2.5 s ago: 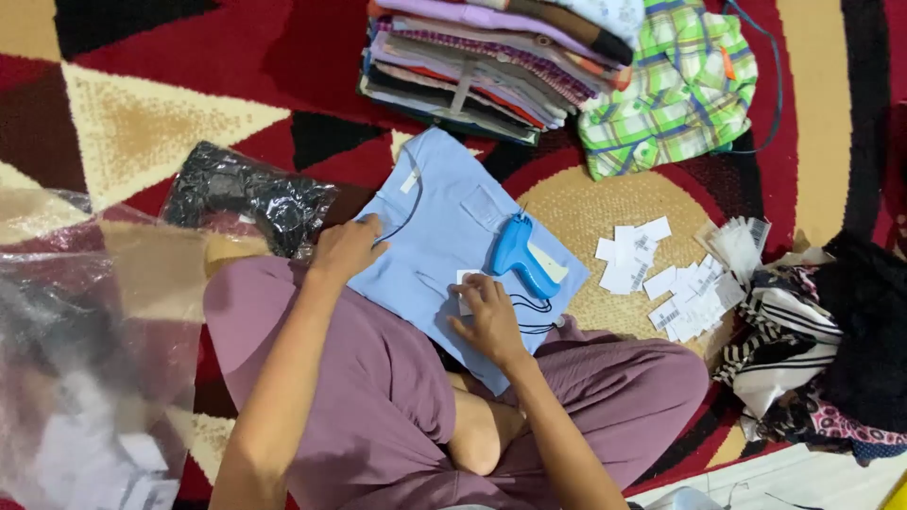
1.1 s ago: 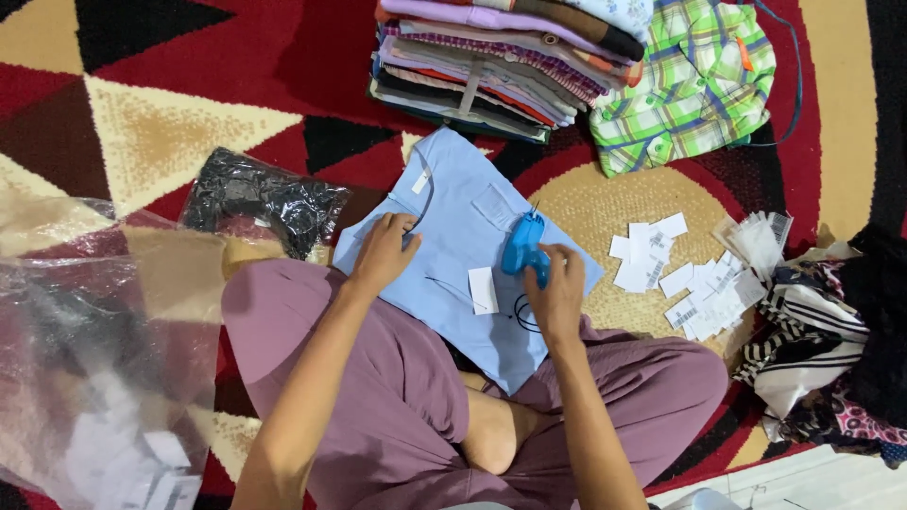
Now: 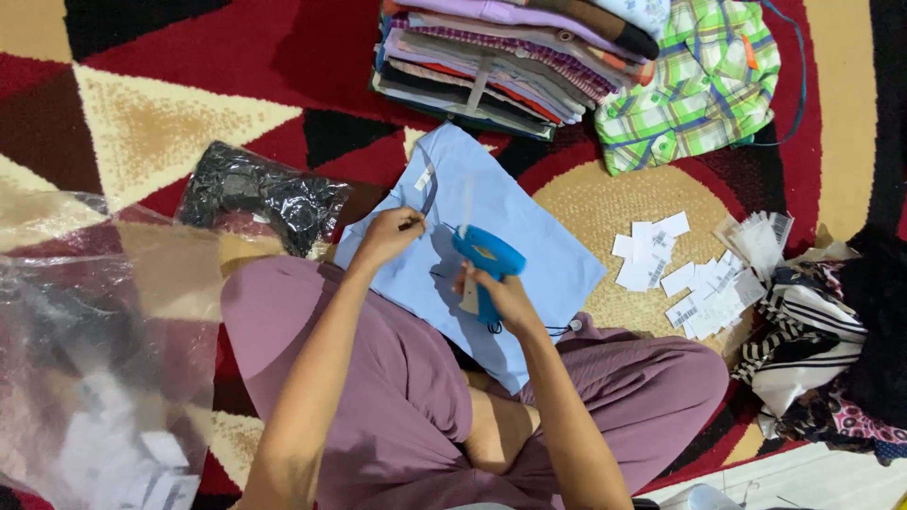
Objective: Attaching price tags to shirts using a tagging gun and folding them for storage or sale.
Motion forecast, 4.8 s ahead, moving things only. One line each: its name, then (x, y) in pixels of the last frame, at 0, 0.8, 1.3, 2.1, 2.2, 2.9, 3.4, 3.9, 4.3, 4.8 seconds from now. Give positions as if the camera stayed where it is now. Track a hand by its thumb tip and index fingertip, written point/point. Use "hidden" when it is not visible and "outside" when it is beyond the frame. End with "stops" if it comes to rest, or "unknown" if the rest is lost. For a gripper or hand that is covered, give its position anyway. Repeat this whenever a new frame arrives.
blue tagging gun: (488, 261) (463, 259) (460, 256) (456, 255) (456, 255) (456, 256) (477, 262) (544, 256) stops
white barcode price tag: (469, 296) hidden hidden hidden hidden hidden hidden (478, 286) (478, 279) (478, 271)
right hand: (449, 265)/(463, 258) (437, 275)/(446, 275) (430, 272)/(443, 267) (432, 273)/(444, 270) (432, 272)/(444, 270) (434, 271)/(443, 272) (450, 280)/(461, 279) (473, 271)/(475, 262) (440, 271)/(441, 271) (435, 230)/(437, 232)

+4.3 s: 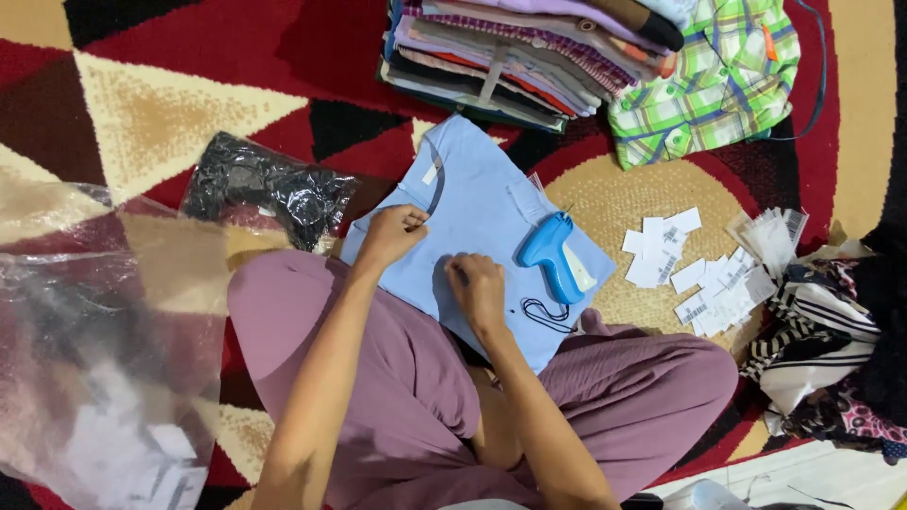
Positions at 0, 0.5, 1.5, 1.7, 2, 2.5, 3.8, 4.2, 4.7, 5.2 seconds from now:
right hand: (448, 269)/(449, 269) (444, 228)/(445, 230) (436, 228)/(438, 228) (435, 228)/(437, 229) (435, 228)/(437, 227) (432, 229)/(435, 228) (436, 226)/(439, 228) (435, 227)/(440, 228) (431, 223)/(436, 227) (435, 231)/(436, 229)

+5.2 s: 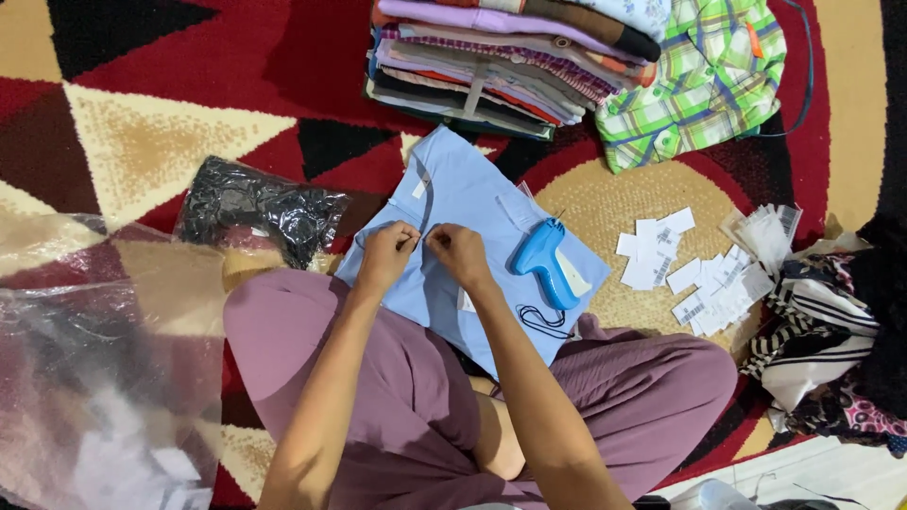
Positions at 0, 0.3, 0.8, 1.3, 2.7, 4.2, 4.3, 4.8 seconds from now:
white barcode price tag: (468, 299) (468, 299) (468, 299) (468, 299) (468, 299) (458, 245) (452, 243) (438, 238)
left hand: (414, 239)/(417, 235) (415, 239)/(420, 235) (412, 240)/(414, 237) (411, 237)/(411, 233) (360, 262)/(366, 224) (415, 212)/(411, 206) (419, 213)/(417, 206) (429, 214)/(430, 210)
right hand: (426, 241)/(428, 239) (426, 240)/(428, 238) (426, 235)/(425, 231) (427, 238)/(426, 234) (482, 319)/(471, 298) (470, 231)/(460, 220) (458, 224)/(457, 209) (453, 210)/(455, 194)

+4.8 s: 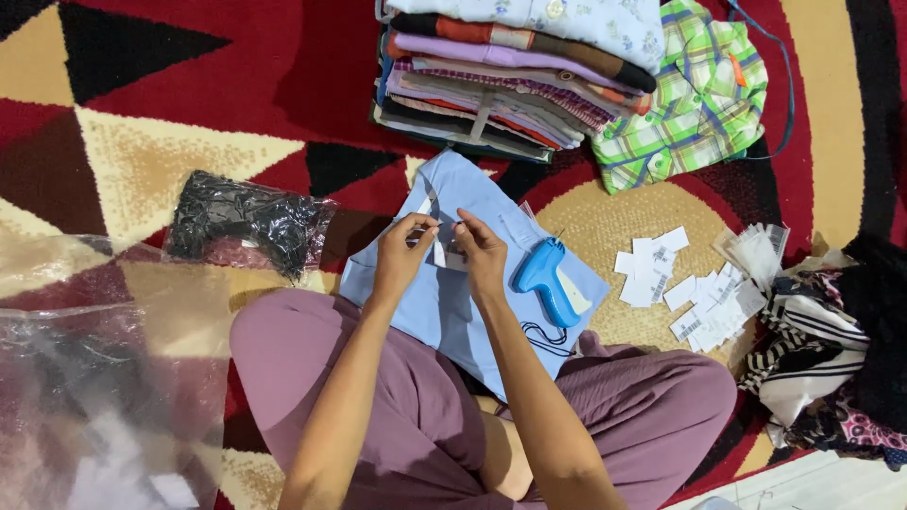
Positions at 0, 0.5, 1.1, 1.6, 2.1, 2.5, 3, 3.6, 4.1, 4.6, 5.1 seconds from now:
left hand: (435, 229)/(436, 226) (440, 232)/(441, 230) (440, 237)/(441, 233) (438, 237)/(438, 231) (439, 238)/(441, 233) (442, 240)/(441, 236) (438, 240)/(439, 236) (440, 247)/(438, 246) (441, 237)/(441, 236) stops
right hand: (458, 226)/(460, 210) (447, 230)/(450, 222) (446, 233)/(449, 224) (446, 233)/(449, 225) (455, 234)/(456, 225) (449, 235)/(451, 225) (443, 240)/(446, 232) (442, 243)/(444, 239) (443, 238)/(444, 234) (443, 241)/(442, 236) (448, 240)/(450, 229)

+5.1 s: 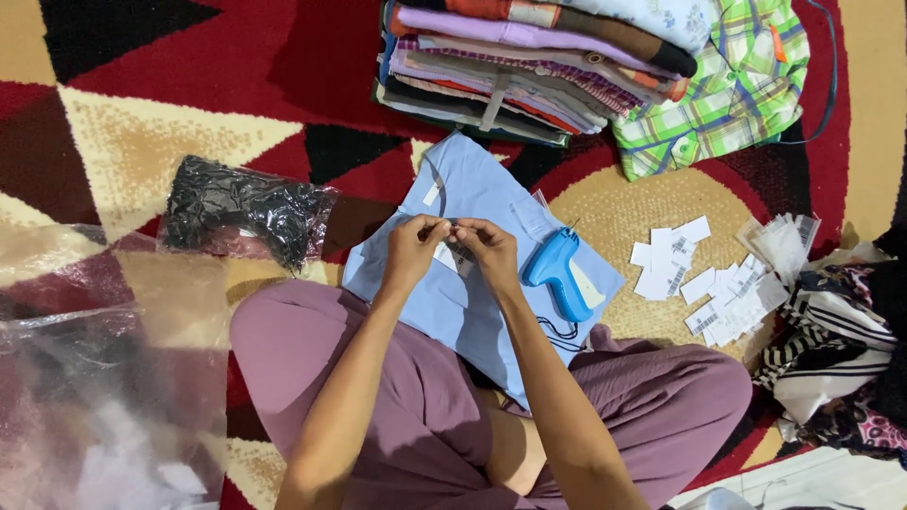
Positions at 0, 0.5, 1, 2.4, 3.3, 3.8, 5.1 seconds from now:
light blue folded shirt: (480, 262) (480, 262) (480, 262) (480, 262) (480, 262) (480, 262) (497, 306)
blue tagging gun: (560, 271) (560, 271) (560, 271) (560, 271) (560, 271) (552, 263) (684, 285)
white barcode price tag: (453, 256) (453, 258) (451, 257) (475, 258) (474, 257) (481, 251) (481, 251)
left hand: (449, 225)/(446, 227) (448, 228)/(447, 229) (441, 223)/(441, 221) (440, 267)/(446, 257) (414, 265)/(413, 245) (466, 275)/(474, 236) (488, 380)/(471, 354)
right hand: (455, 231)/(457, 219) (450, 231)/(450, 227) (455, 226)/(455, 216) (493, 278)/(492, 260) (491, 289)/(496, 268) (557, 299)/(567, 267) (582, 310)/(563, 280)

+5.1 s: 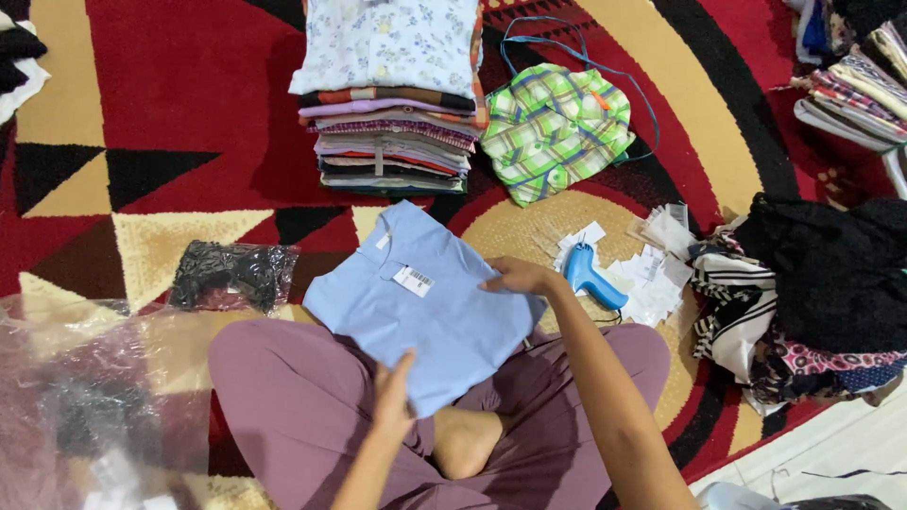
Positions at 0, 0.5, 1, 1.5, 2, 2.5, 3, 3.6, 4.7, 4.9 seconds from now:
light blue folded shirt: (422, 305) (430, 343) (531, 285) outside (392, 42) (396, 55) (381, 49) stops
lime green plaid shirt: (556, 130) (556, 130) (556, 130) (556, 130) (556, 130) (556, 130) (557, 120) (564, 118) (415, 272) (417, 277)
left hand: (413, 354)/(404, 343) (322, 385)/(321, 359) (406, 240)/(407, 205) outside (305, 63)/(290, 46) (391, 9)/outside (442, 50)/(424, 1) (431, 291)/(436, 279) (306, 269)/(338, 273) (347, 272)/(330, 285)
right hand: (479, 285)/(470, 274) (525, 341)/(504, 324) (662, 261)/(654, 235) outside (476, 53)/(460, 35) (460, 81)/(450, 57) (496, 155)/(513, 125) (549, 137)/(545, 147) (496, 349)/(473, 337) (509, 324)/(520, 299)

